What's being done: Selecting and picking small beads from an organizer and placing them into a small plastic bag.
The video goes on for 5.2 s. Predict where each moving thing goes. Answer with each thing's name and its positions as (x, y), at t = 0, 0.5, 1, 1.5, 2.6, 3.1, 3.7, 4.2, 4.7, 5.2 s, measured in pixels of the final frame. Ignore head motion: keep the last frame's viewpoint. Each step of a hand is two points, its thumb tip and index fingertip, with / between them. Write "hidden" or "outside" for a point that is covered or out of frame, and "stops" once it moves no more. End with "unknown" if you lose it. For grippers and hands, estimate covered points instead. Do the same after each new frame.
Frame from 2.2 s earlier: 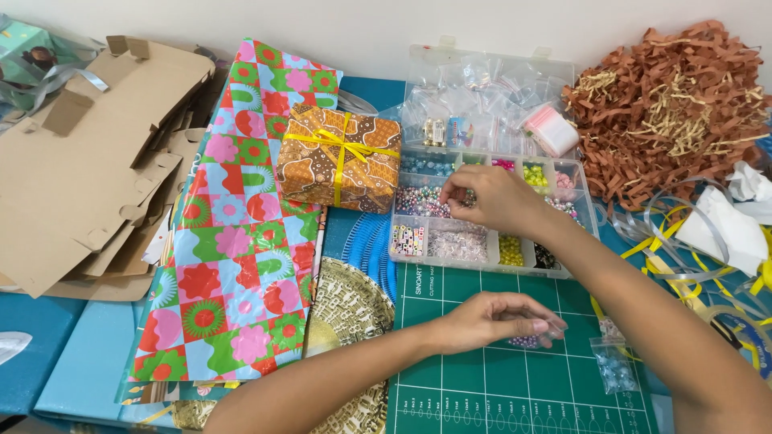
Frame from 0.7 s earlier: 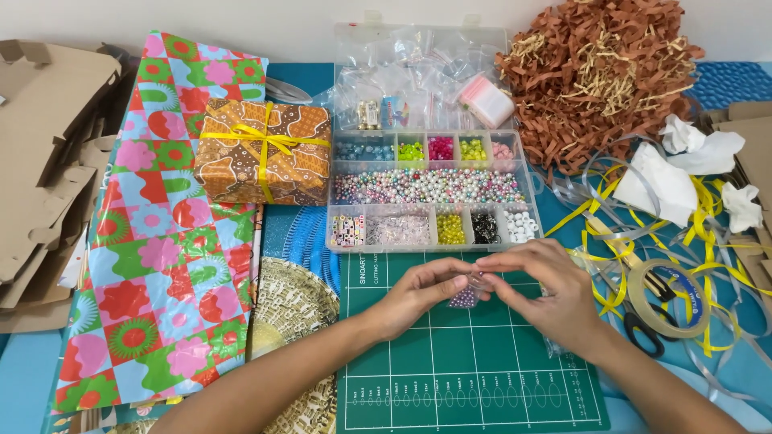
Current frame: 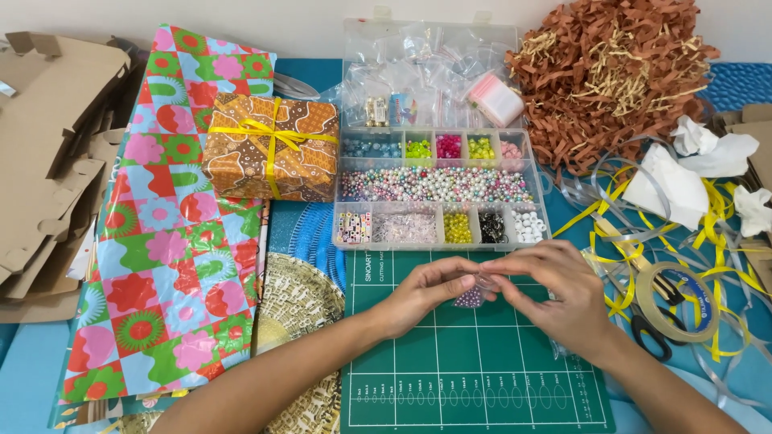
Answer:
small clear plastic bag of purple beads: (472, 292) (473, 303) (471, 307) stops
left hand: (480, 279)/(495, 273) (484, 291)/(502, 285) (478, 296)/(500, 292) stops
right hand: (495, 277)/(490, 266) (470, 235)/(455, 231) (368, 176)/(348, 173) (357, 193)/(346, 198) (360, 197)/(359, 199) (378, 200)/(370, 203) (383, 195)/(378, 202) (393, 206)/(381, 203) (389, 193)/(383, 192) (397, 190)/(393, 182)

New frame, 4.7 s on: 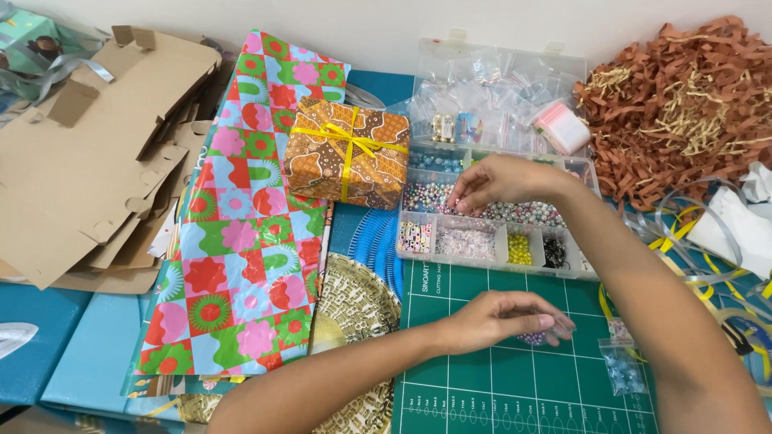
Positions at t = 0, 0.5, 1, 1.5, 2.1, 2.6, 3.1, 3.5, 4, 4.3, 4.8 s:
small clear plastic bag of purple beads: (537, 333) (536, 333) (545, 317) (547, 320) (552, 319) (549, 321) (548, 316) (548, 316) (554, 321) (554, 329) (546, 330)
left hand: (548, 323)/(569, 322) (552, 319)/(570, 321) (551, 307)/(568, 299) (556, 310)/(571, 306) (563, 312)/(577, 305) (550, 312)/(570, 304) (547, 307)/(566, 303) (548, 307)/(568, 303) (557, 314)/(575, 309) (563, 320)/(581, 316) (551, 320)/(574, 318)
right hand: (458, 209)/(449, 208) (468, 206)/(461, 199) (560, 291)/(551, 279) (570, 310)/(564, 301) (570, 299)/(557, 284) (569, 306)/(553, 288) (572, 307)/(557, 291) (577, 307)/(554, 288) (586, 302)/(558, 286) (549, 238)/(532, 219) (450, 189)/(436, 189)

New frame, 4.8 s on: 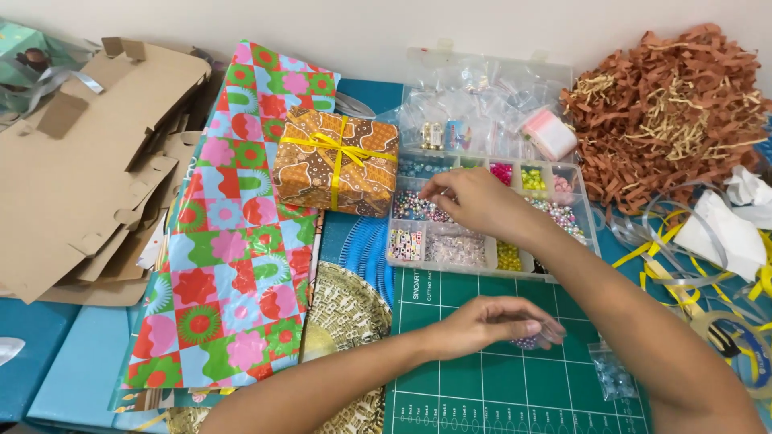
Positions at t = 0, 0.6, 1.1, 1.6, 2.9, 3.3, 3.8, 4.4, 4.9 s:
left hand: (535, 328)/(558, 325) (534, 327)/(557, 327) (534, 326)/(557, 327) (533, 327)/(557, 328) (533, 326)/(558, 328) (534, 313)/(555, 314) (532, 315)/(553, 312) (536, 317)/(556, 312) (542, 311)/(561, 309)
right hand: (435, 198)/(422, 198) (432, 208)/(419, 219) (425, 219)/(413, 222) (429, 206)/(417, 205) (451, 211)/(453, 203) (529, 261)/(519, 255) (572, 320)/(553, 302) (572, 319)/(553, 303) (559, 297)/(553, 281)

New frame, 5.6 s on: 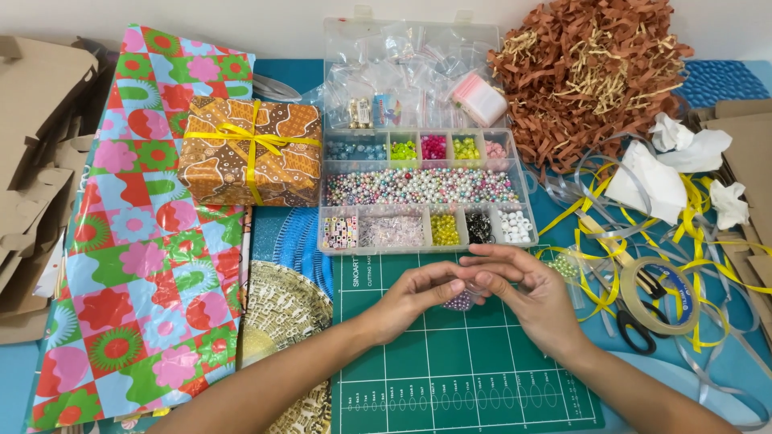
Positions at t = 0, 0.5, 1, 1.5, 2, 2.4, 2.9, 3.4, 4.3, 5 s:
small clear plastic bag of purple beads: (462, 297) (464, 300) (462, 307) (463, 312) (462, 312) (462, 314) (461, 308) (459, 294) (453, 277) (454, 283)
left hand: (470, 284)/(485, 278) (462, 289)/(486, 284) (463, 297)/(486, 294) (465, 300)/(487, 296) (464, 301)/(486, 297) (463, 304)/(485, 301) (463, 297)/(486, 294) (460, 282)/(483, 281) (451, 269)/(467, 255) (448, 282)/(466, 272)
right hand: (478, 276)/(469, 246) (489, 273)/(486, 255) (477, 246)/(471, 239) (353, 176)/(354, 175) (368, 187)/(358, 201) (360, 204)/(356, 205) (354, 194)/(347, 199) (439, 238)/(431, 234) (477, 264)/(465, 258) (471, 280)/(459, 260)

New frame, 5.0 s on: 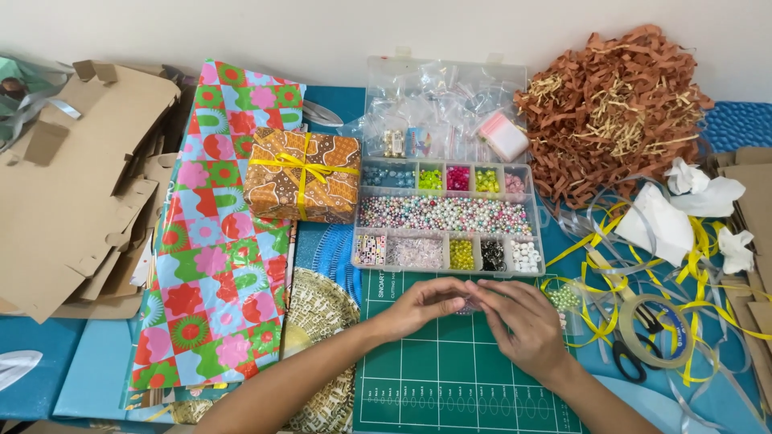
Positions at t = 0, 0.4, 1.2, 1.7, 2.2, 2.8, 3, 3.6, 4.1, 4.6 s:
small clear plastic bag of purple beads: (467, 305) (465, 310) (461, 314) (462, 315) (461, 316) (452, 294) (451, 297) (458, 297) (459, 303) (456, 306)
left hand: (462, 304)/(478, 296) (462, 307)/(479, 298) (465, 307)/(482, 302) (465, 307)/(482, 304) (466, 308)/(483, 305) (451, 279)/(473, 277) (454, 284)/(473, 279) (457, 286)/(473, 277) (461, 291)/(479, 289) (459, 293)/(478, 293)
right hand: (481, 306)/(472, 289) (471, 285)/(459, 268) (368, 225)/(369, 229) (395, 231)/(374, 227) (390, 230)/(375, 226) (427, 235)/(421, 210) (463, 275)/(460, 253) (475, 292)/(464, 286) (461, 258)/(456, 250) (390, 200)/(387, 196)

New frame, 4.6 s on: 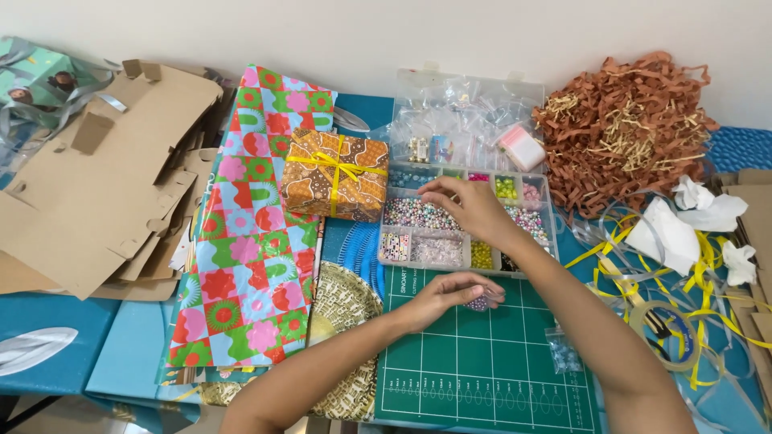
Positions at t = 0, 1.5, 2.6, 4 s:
right hand: (422, 198)/(419, 194) (408, 212)/(400, 213) (403, 204)/(407, 198) (415, 206)/(396, 204)

